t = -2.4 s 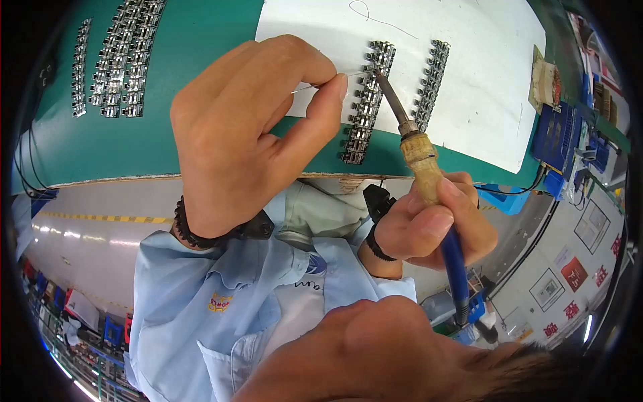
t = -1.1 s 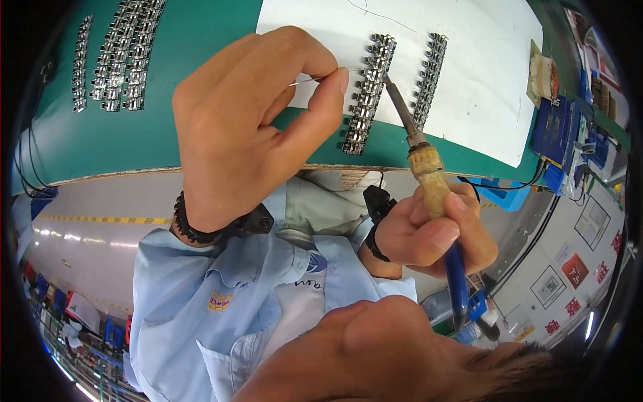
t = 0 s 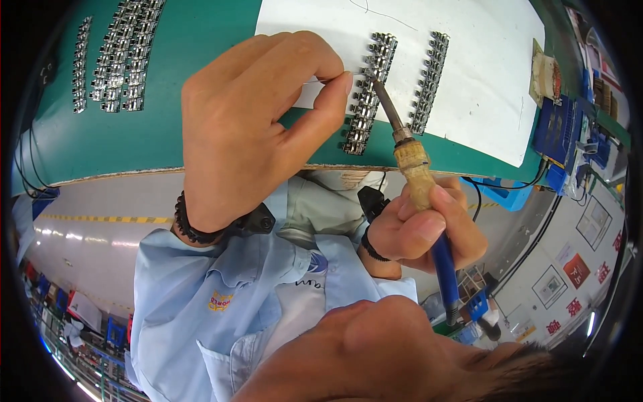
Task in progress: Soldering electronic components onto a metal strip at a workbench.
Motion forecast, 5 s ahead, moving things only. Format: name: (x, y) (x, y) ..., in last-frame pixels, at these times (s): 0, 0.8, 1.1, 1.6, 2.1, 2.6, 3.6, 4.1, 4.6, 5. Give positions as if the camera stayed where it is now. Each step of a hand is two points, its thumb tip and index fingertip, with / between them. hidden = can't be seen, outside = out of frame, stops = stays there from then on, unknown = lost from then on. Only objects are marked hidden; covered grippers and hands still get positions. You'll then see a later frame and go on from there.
soldering iron with blue and tan handle: (421, 185) (430, 186) (429, 182) (431, 181) (442, 192) (432, 182) (431, 210) (421, 198) (414, 197) (415, 206)
thin solder wire: (340, 76) (333, 70) (335, 70) (336, 69) (332, 69) (338, 74) (337, 90) (340, 85) (344, 85) (341, 80)
left hand: (328, 76)/(327, 79) (324, 74)/(315, 74) (326, 77)/(319, 77) (326, 76)/(318, 76) (321, 78)/(313, 79) (327, 83)/(326, 80) (324, 97)/(321, 97) (325, 93)/(324, 94) (330, 90)/(329, 91) (327, 86)/(328, 85)
right hand: (427, 224)/(442, 192) (439, 220)/(449, 190) (438, 213)/(448, 178) (442, 219)/(449, 177) (457, 233)/(464, 198) (442, 220)/(457, 177) (445, 252)/(455, 217) (422, 233)/(442, 199) (409, 234)/(429, 199) (401, 249)/(435, 211)

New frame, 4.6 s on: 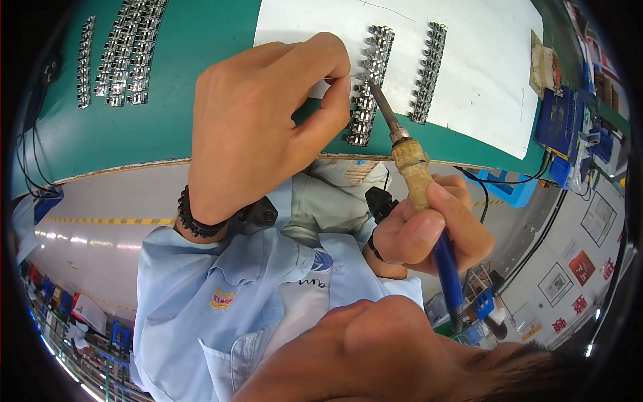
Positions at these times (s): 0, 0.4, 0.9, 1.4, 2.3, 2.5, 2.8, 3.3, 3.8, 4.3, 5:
soldering iron with blue and tan handle: (419, 184) (420, 193) (415, 192) (423, 202) (423, 204) (419, 198) (420, 195) (425, 208) (422, 202) (434, 222) (420, 206)
thin solder wire: (346, 76) (342, 72) (338, 74) (342, 87) (344, 89) (346, 90) (349, 90) (349, 96) (358, 93) (333, 106) (345, 101)
left hand: (332, 82)/(331, 82) (329, 78)/(330, 76) (328, 80)/(323, 78) (330, 90)/(322, 89) (332, 93)/(328, 95) (333, 92)/(331, 95) (333, 89)/(335, 92) (334, 96)/(335, 97) (337, 95)/(342, 93) (325, 105)/(315, 118) (330, 104)/(330, 106)
right hand: (415, 222)/(434, 186) (408, 237)/(440, 198) (410, 233)/(432, 198) (425, 247)/(444, 206) (431, 246)/(445, 206) (426, 237)/(441, 201) (428, 235)/(441, 197) (434, 253)/(450, 213) (432, 242)/(445, 203) (439, 262)/(452, 226) (429, 248)/(443, 211)

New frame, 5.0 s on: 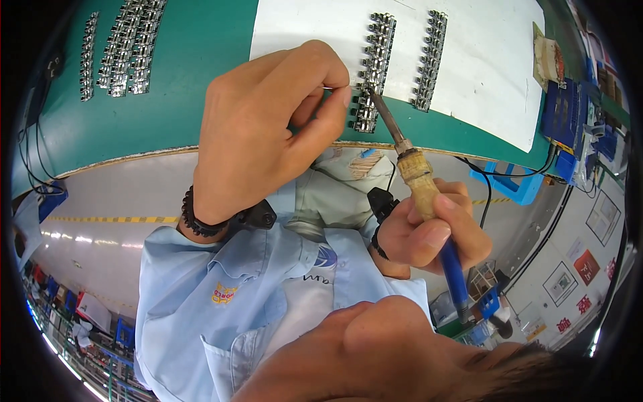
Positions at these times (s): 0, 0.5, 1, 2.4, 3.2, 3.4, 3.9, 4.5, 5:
soldering iron with blue and tan handle: (425, 193) (427, 203) (424, 198) (429, 223) (424, 206) (430, 216) (424, 204) (433, 218) (422, 212)
thin solder wire: (347, 87) (352, 91) (360, 93) (351, 115) (352, 105) (350, 108) (354, 104) (353, 109) (363, 109)
left hand: (332, 91)/(331, 92) (333, 94)/(339, 96) (335, 92)/(340, 93) (331, 117)/(328, 114) (335, 108)/(335, 108) (336, 108)/(335, 105) (338, 106)/(338, 101) (339, 109)/(338, 106) (342, 108)/(342, 103)
right hand: (435, 237)/(449, 199) (437, 249)/(454, 209) (438, 239)/(447, 201) (437, 264)/(450, 227) (427, 246)/(446, 210) (438, 258)/(451, 218) (425, 243)/(445, 209) (441, 259)/(457, 222) (419, 248)/(446, 215)

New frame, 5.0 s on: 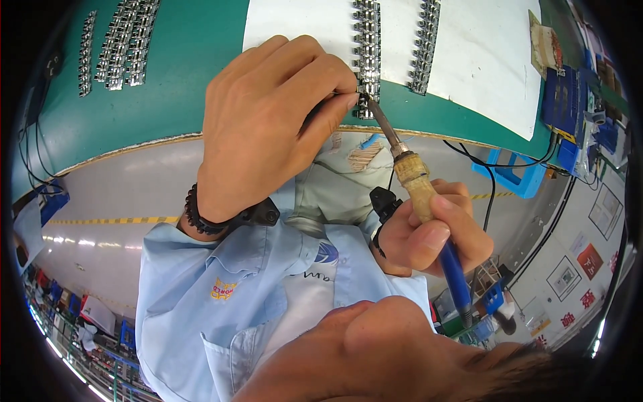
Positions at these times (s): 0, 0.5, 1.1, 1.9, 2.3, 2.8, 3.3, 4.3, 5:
soldering iron with blue and tan handle: (422, 195) (440, 211) (451, 172) (446, 151) (457, 134) (431, 133) (490, 141) (495, 170) (453, 158)
thin solder wire: (358, 93) (329, 97) (338, 73) (357, 145) (352, 91) (370, 141) (425, 127) (292, 56) (292, 57)
wide metal component strip: (368, 57) (368, 57) (368, 57) (368, 57) (351, 16) (376, 24) (379, 23) (391, 8) (391, 8)
left hand: (337, 94)/(337, 88) (343, 116)/(327, 97) (340, 103)/(324, 91) (368, 155)/(365, 129) (337, 81)/(317, 37) (347, 129)/(338, 123) (330, 88)/(338, 54) (263, 62)/(247, 53) (257, 83)/(234, 85)
right hand: (420, 232)/(447, 198) (449, 259)/(461, 219) (434, 208)/(451, 176) (384, 162)/(411, 157) (415, 142)/(429, 127) (372, 153)/(393, 135) (463, 164)/(465, 132) (460, 190)/(482, 173) (459, 185)/(472, 158)

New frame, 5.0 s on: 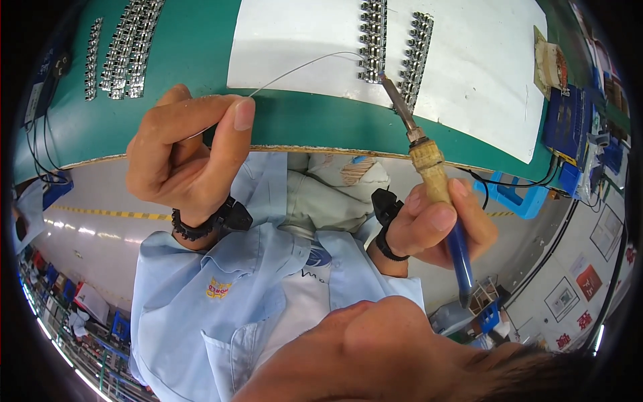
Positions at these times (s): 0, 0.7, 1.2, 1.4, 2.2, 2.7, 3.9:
soldering iron with blue and tan handle: (436, 184) (438, 168) (441, 166) (447, 173) (440, 176) (437, 171) (435, 177)
thin solder wire: (276, 79) (283, 86) (283, 87) (282, 89) (286, 97) (294, 97) (294, 102)
left hand: (244, 103)/(219, 107) (254, 111)/(247, 108) (252, 110)/(262, 112) (252, 113)/(248, 110) (261, 118)/(231, 117) (267, 117)/(243, 117) (269, 120)/(241, 119)
right hand: (438, 212)/(457, 184) (448, 194)/(461, 167) (459, 189)/(467, 162) (466, 198)/(474, 169) (456, 202)/(466, 177) (447, 198)/(473, 168) (450, 206)/(463, 174)

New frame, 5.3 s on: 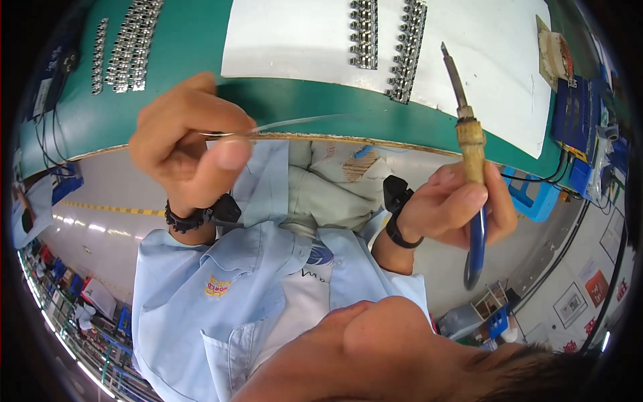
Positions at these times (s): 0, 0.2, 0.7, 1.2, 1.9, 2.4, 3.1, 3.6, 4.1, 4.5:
soldering iron with blue and tan handle: (473, 164) (506, 127) (508, 116) (512, 132) (509, 131) (511, 131) (402, 92) (379, 145) (487, 138) (495, 125)
thin solder wire: (271, 126) (249, 111) (238, 95) (230, 82) (241, 112) (231, 111) (218, 111) (306, 173) (273, 99) (255, 45)
wide metal component strip: (364, 23) (364, 23) (366, 13) (308, 30) (316, 30) (308, 26) (157, 25) stops
narrow metal component strip: (408, 49) (408, 49) (408, 49) (408, 49) (408, 49) (408, 49) (345, 66) stops
left hand: (251, 113)/(233, 129) (304, 85)/(262, 113) (325, 62)/(305, 34) (265, 66)/(255, 30) (270, 64)/(253, 38) (257, 59)/(239, 41) (215, 87)/(198, 105) (322, 176)/(301, 173) (261, 101)/(253, 98) (220, 60)/(203, 83)
right hand: (483, 189)/(496, 168) (503, 147)/(516, 129) (493, 132)/(502, 112) (509, 143)/(517, 128) (500, 138)/(509, 127) (479, 115)/(488, 97) (324, 123)/(358, 99) (329, 176)/(344, 153) (424, 138)/(440, 131) (466, 180)/(485, 123)

